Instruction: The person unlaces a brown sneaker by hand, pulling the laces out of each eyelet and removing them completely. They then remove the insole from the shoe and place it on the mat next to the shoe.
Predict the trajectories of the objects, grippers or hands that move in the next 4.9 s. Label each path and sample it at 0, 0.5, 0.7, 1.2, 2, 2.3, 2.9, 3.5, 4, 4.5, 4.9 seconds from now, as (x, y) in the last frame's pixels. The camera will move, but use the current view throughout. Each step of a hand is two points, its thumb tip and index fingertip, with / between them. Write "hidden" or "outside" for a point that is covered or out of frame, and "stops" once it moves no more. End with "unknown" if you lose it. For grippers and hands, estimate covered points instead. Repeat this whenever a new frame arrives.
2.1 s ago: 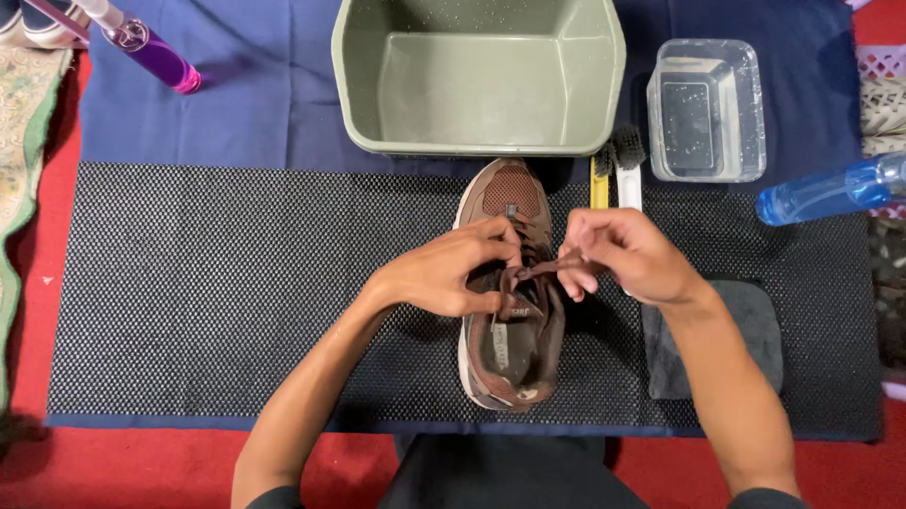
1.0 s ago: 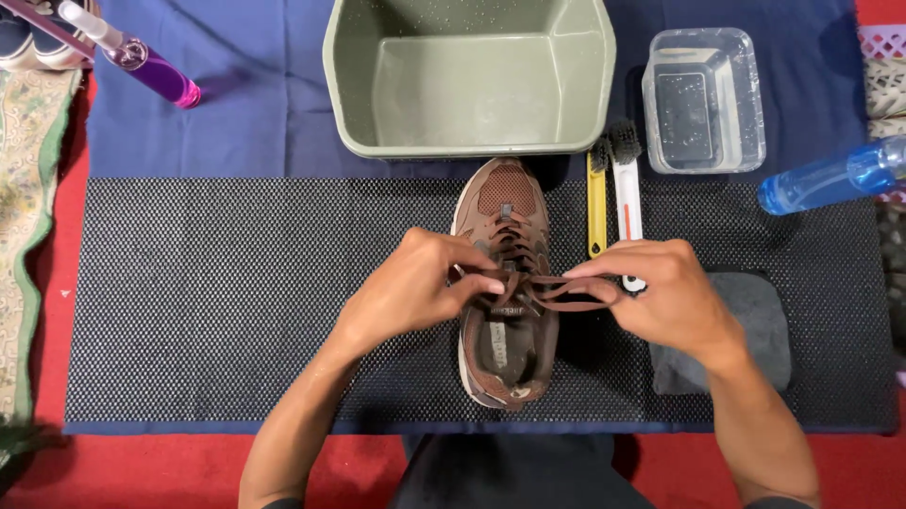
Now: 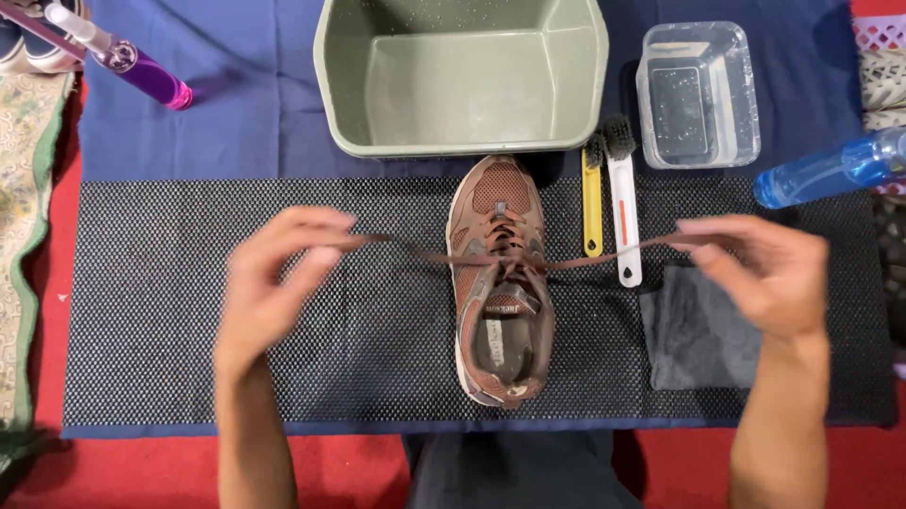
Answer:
brown sneaker: (501, 283) (501, 286) (504, 287) (507, 289) (526, 283) (523, 284) (526, 283) stops
brown shoelace: (507, 257) (506, 249) (508, 252) (515, 268) (579, 277) hidden (551, 261) (546, 245) (558, 241) (551, 243) (553, 233)
left hand: (335, 249)/(357, 240) (503, 279)/(503, 269) (475, 288)/(479, 290) (490, 301)/(511, 261) (478, 268)/(467, 258) (562, 318)/(581, 277) (508, 277)/(502, 252) (524, 300)/(524, 289) (541, 297)/(529, 281) (513, 309)/(516, 288) (547, 300)/(563, 264)
right hand: (693, 249)/(690, 225) (531, 291)/(524, 268) (547, 290)/(524, 283) (597, 313)/(606, 305) (840, 323)/(824, 255) (708, 390)/(693, 346) (583, 315)/(567, 303) (555, 273)/(551, 271) (571, 252)/(566, 256) (580, 244)/(589, 227) (567, 270)/(562, 266)

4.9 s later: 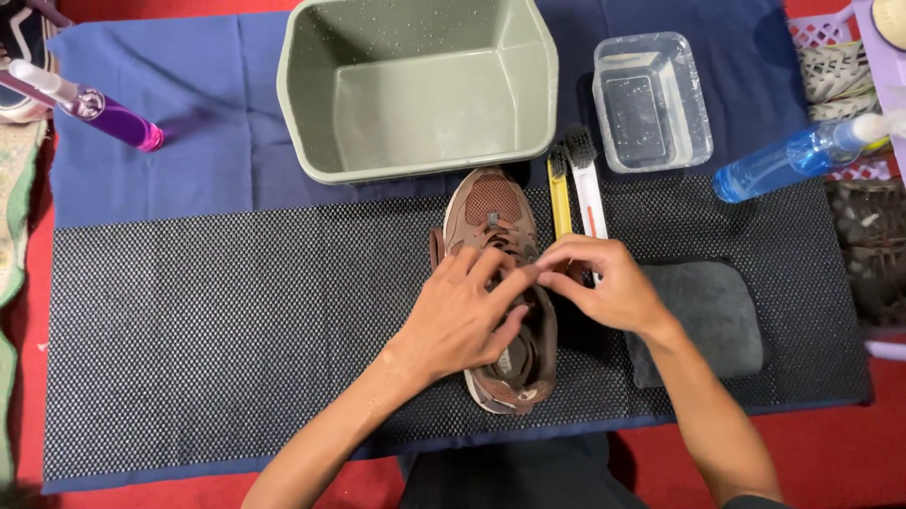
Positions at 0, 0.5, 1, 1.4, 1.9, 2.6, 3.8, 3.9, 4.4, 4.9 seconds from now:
brown sneaker: (501, 290) (514, 288) stops
brown shoelace: (505, 246) (530, 242) (543, 241) (530, 239) (530, 239) (551, 237) (544, 236) (547, 230) (548, 235) (528, 244)
left hand: (520, 308)/(532, 272) (525, 305)/(531, 299) (522, 301)/(524, 304) (522, 296)/(524, 302) (497, 297)/(505, 302) (511, 299)/(527, 288) (527, 295)/(547, 283) (518, 296)/(536, 286) (507, 284)/(522, 257) (492, 299)/(492, 270)
right hand: (538, 277)/(533, 273) (565, 226)/(553, 237) (587, 245)/(574, 241) (592, 261)/(585, 270) (572, 255)/(559, 235) (602, 209)/(599, 208) (590, 250)/(563, 264) (654, 217)/(625, 229) (569, 247)/(564, 247) (554, 279)/(542, 269)

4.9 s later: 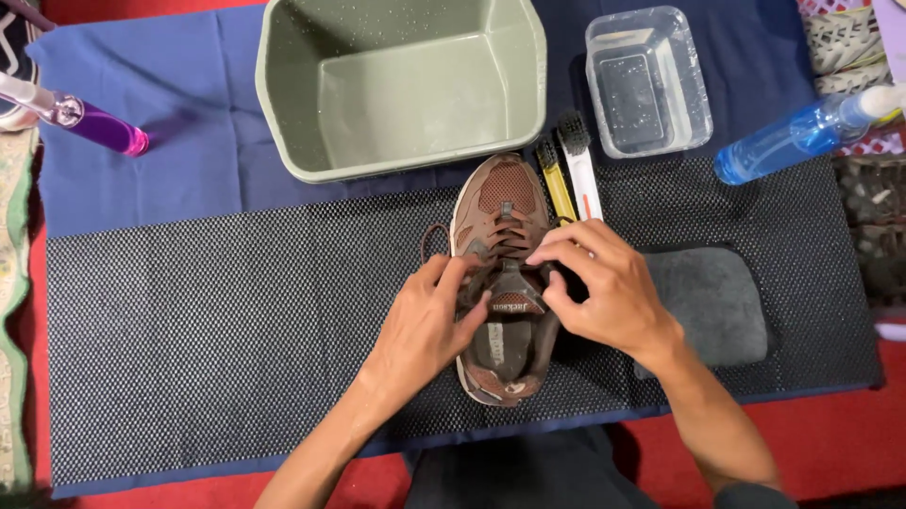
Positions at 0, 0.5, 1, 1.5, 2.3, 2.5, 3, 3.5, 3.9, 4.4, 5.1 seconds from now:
brown sneaker: (505, 280) (507, 280) (507, 282) (506, 284) (504, 291) (497, 292) (492, 298) (487, 297) (485, 298) (489, 297) (496, 289)
brown shoelace: (507, 243) (499, 260) (501, 260) (516, 240) (523, 243) (499, 249) (498, 251) (480, 254) (479, 269) (471, 258) (510, 257)
left hand: (483, 296)/(482, 266) (516, 342)/(495, 350) (493, 307)/(488, 300) (486, 304)/(478, 302) (486, 314)/(473, 310) (487, 311)/(473, 315) (486, 322)/(472, 318) (478, 316)/(475, 305) (483, 321)/(473, 321) (491, 334)/(477, 287) (395, 317)/(411, 318)
right hand: (547, 273)/(534, 264) (516, 268)/(508, 256) (505, 269)/(507, 271) (537, 217)/(542, 217) (589, 167)/(577, 172) (525, 239)/(491, 235) (546, 213)/(506, 234) (520, 283)/(463, 281) (498, 249)/(480, 259) (505, 310)/(482, 318) (530, 329)/(545, 255)

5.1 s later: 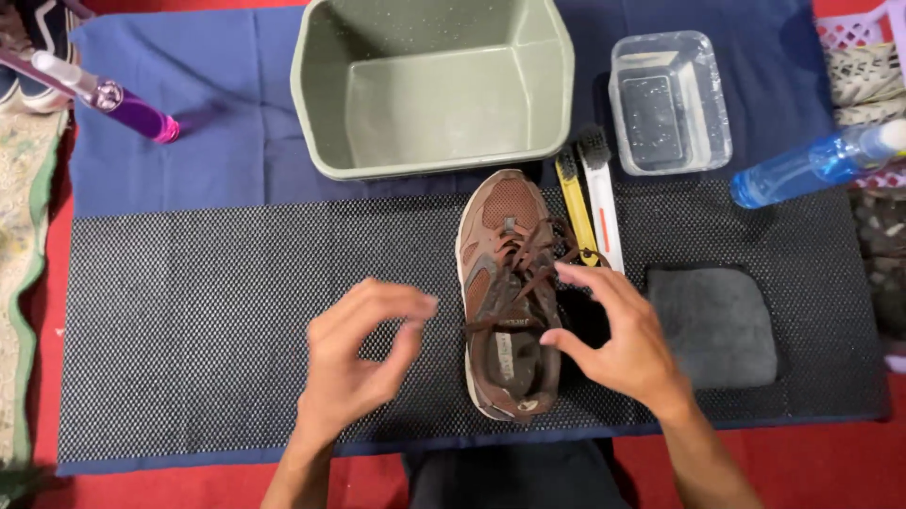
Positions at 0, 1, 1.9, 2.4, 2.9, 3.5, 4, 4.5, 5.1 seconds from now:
brown shoelace: (525, 264) (512, 252) (536, 279) (523, 291) (526, 269) (512, 262) (521, 259) (529, 254) (509, 255)
left hand: (414, 315)/(430, 317) (520, 325)/(538, 277) (546, 275)/(541, 266) (522, 266)/(530, 268) (528, 242)/(539, 222) (473, 264)/(489, 256) (488, 269)/(516, 242) (497, 296)/(509, 273) (493, 291)/(472, 302)
right hand: (541, 337)/(560, 265) (541, 342)/(541, 268) (563, 300)/(583, 285) (550, 305)/(576, 296) (551, 306)/(568, 303) (560, 304)/(580, 297) (554, 299)/(566, 278) (575, 297)/(596, 288) (526, 275)/(529, 270)

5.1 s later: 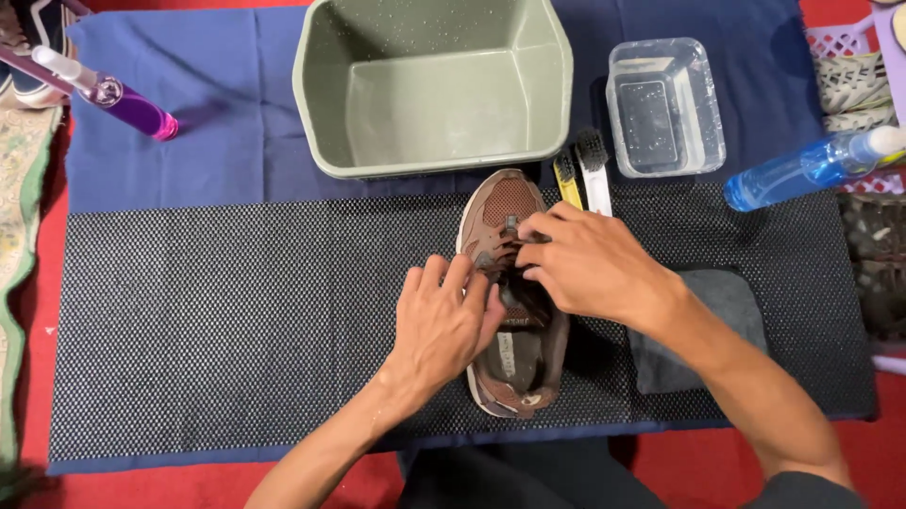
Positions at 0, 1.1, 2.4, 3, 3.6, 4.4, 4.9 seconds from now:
left hand: (494, 287)/(473, 299) (480, 280)/(468, 281) (512, 288)/(507, 278) (470, 262)/(476, 262) (499, 297)/(508, 298) (512, 291)/(514, 273) (499, 282)/(509, 273)
right hand: (526, 272)/(529, 268) (545, 269)/(543, 238) (562, 272)/(564, 263) (557, 272)/(558, 267) (557, 269)/(559, 264) (557, 273)/(557, 264) (554, 276)/(552, 268)

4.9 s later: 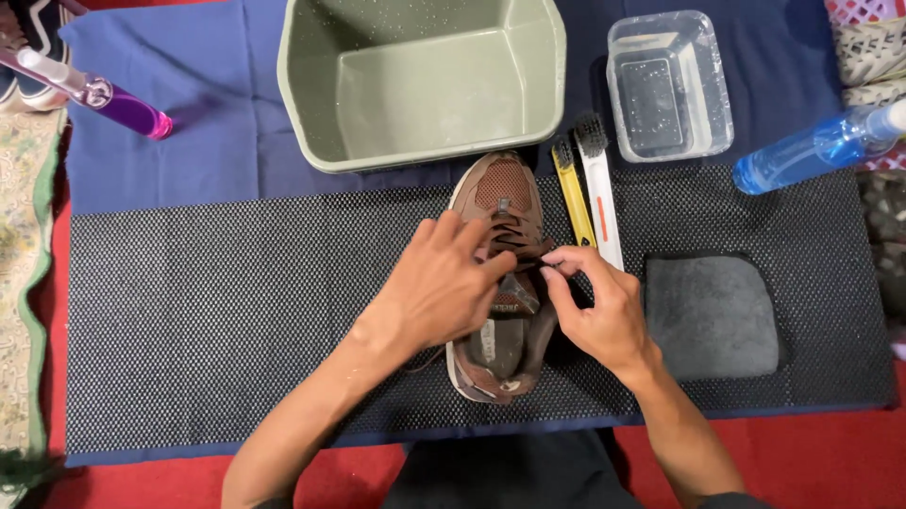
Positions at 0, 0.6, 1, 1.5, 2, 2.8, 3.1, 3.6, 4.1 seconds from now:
brown shoelace: (510, 238) (515, 235) (517, 237) (511, 237) (510, 239) (519, 241) (512, 238) (463, 246) (478, 241)
left hand: (490, 276)/(501, 265) (490, 281)/(487, 271) (486, 274)/(492, 261) (460, 245)/(481, 220) (478, 271)/(482, 265) (489, 260)/(510, 230) (478, 260)/(485, 243) (277, 207)/(269, 178) (479, 286)/(482, 255)
right hand: (547, 268)/(545, 260) (549, 269)/(547, 258) (555, 268)/(554, 259) (553, 268)/(554, 259) (553, 270)/(554, 259) (553, 270)/(553, 257) (553, 271)/(555, 258) (554, 269)/(557, 258) (522, 265)/(524, 260)

